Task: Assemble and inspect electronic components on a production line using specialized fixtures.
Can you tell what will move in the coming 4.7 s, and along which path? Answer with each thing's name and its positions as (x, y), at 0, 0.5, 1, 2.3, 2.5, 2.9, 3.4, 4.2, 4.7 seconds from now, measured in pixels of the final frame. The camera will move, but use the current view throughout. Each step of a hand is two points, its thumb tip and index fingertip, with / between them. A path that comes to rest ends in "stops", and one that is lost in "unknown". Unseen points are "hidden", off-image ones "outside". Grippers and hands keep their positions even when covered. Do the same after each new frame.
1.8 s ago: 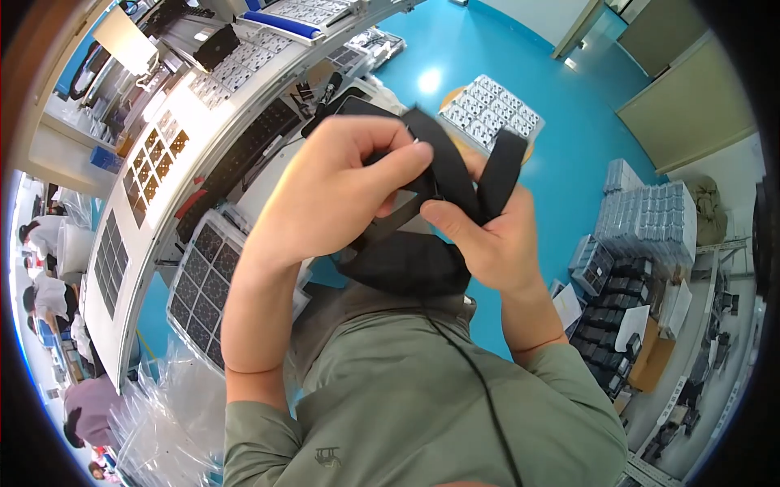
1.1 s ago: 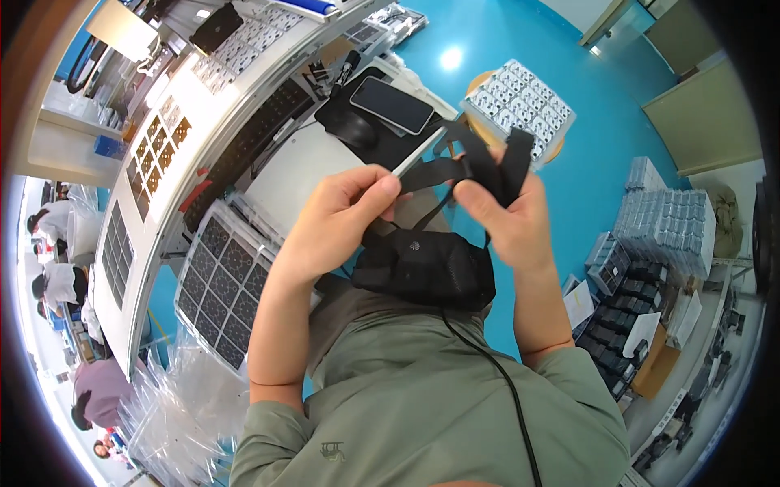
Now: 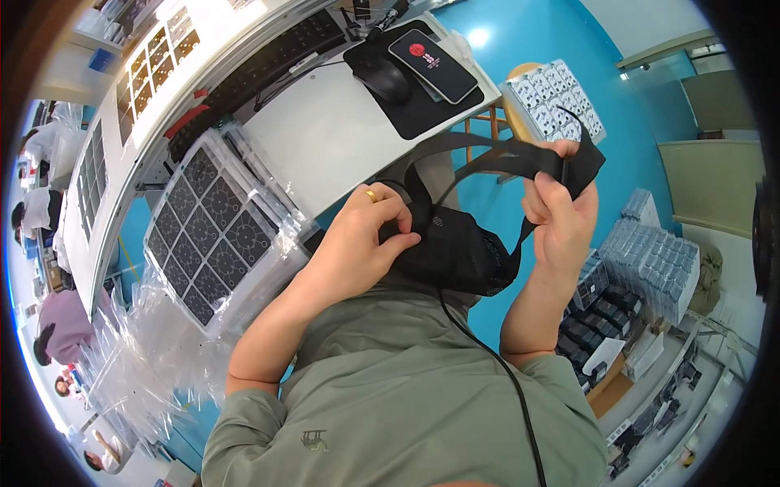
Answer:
black waist pouch with straps: (456, 251) (462, 249) (447, 250) (410, 240) (418, 250) (422, 253) (406, 258) (418, 245) (414, 260)
left hand: (416, 236)/(403, 225) (428, 245)/(421, 235) (359, 224)/(354, 225) (379, 240)/(362, 207) (335, 239)/(325, 206) (220, 258)/(212, 237) (198, 267)/(190, 249) (332, 206)/(339, 217) (335, 204)/(341, 215)
right hand: (548, 172)/(555, 146) (550, 168)/(557, 138) (555, 181)/(555, 166) (407, 254)/(381, 220) (416, 240)/(395, 211) (435, 235)/(409, 204) (391, 265)/(376, 234) (452, 142)/(442, 177) (364, 237)/(366, 203)

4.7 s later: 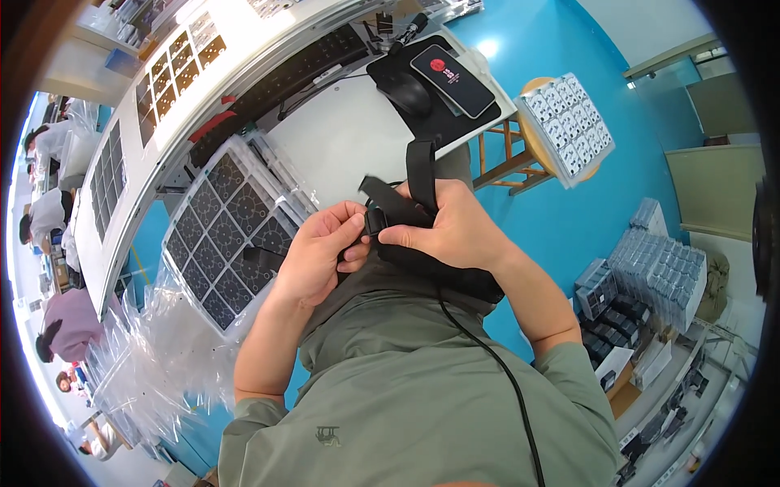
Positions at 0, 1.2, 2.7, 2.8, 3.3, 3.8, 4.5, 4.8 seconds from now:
black waist pouch with straps: (439, 268) (443, 257) (428, 275) (428, 277) (434, 271) (442, 262) (483, 248) (521, 239)
left hand: (363, 213)/(369, 224) (347, 228)/(347, 228) (366, 227)/(361, 213) (364, 230)/(359, 214) (318, 252)/(320, 239) (375, 234)/(364, 210) (442, 186)/(433, 200) (509, 158)/(490, 173)
right hand: (392, 245)/(394, 212) (431, 219)/(430, 199) (378, 259)/(375, 224) (382, 257)/(379, 222) (399, 252)/(402, 220) (413, 234)/(416, 203) (612, 161)/(589, 152) (649, 200)/(634, 178)

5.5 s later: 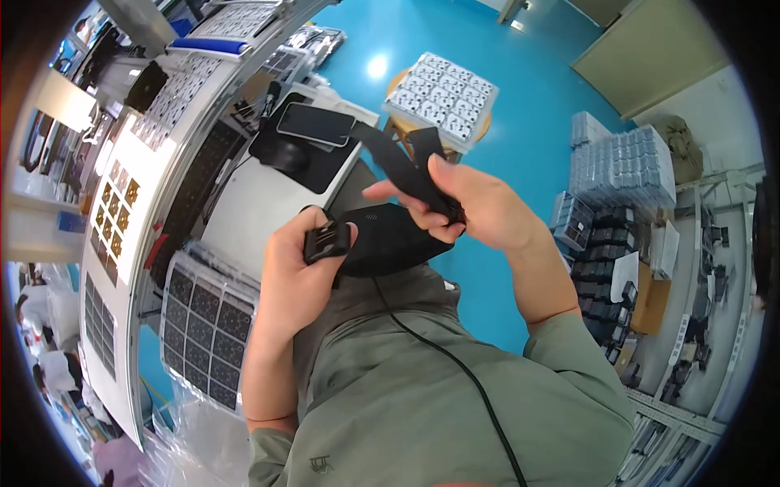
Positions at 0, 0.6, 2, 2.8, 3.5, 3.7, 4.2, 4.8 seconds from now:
black waist pouch with straps: (390, 240) (363, 265) (369, 267) (368, 270) (375, 257) (376, 261) (367, 251) (379, 261)
left hand: (347, 227)/(325, 251) (362, 310)/(341, 301) (361, 263)/(356, 248) (340, 250)/(344, 242) (369, 242)/(372, 237) (363, 243)/(366, 245) (396, 252)/(392, 251) (407, 247)/(394, 251)
right hand: (421, 179)/(387, 194) (355, 186)/(347, 208) (344, 231)/(335, 230) (349, 244)/(348, 232) (347, 192)/(348, 198) (358, 235)/(362, 234) (369, 166)/(363, 178) (402, 277)/(427, 277)

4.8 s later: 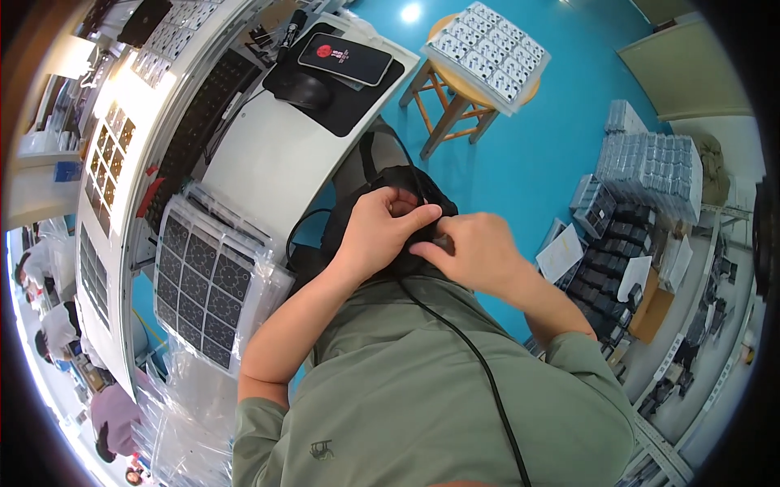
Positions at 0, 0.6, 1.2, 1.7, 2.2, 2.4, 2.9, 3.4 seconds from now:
black waist pouch with straps: (402, 219) (404, 215) (404, 217) (389, 204) (487, 175) (494, 174) (480, 143) (470, 142)
left hand: (437, 209)/(419, 210) (405, 182)/(399, 181) (414, 201)/(399, 188) (219, 162)/(283, 164) (412, 123)/(418, 101) (432, 108)/(435, 101) (420, 79)/(422, 88) (429, 60)/(441, 59)
right hand: (426, 242)/(452, 245) (494, 277)/(494, 277) (465, 226)/(477, 179) (493, 122)/(475, 122) (571, 132)/(560, 132) (567, 134)/(557, 137) (539, 119)/(530, 124) (520, 91)/(510, 94)

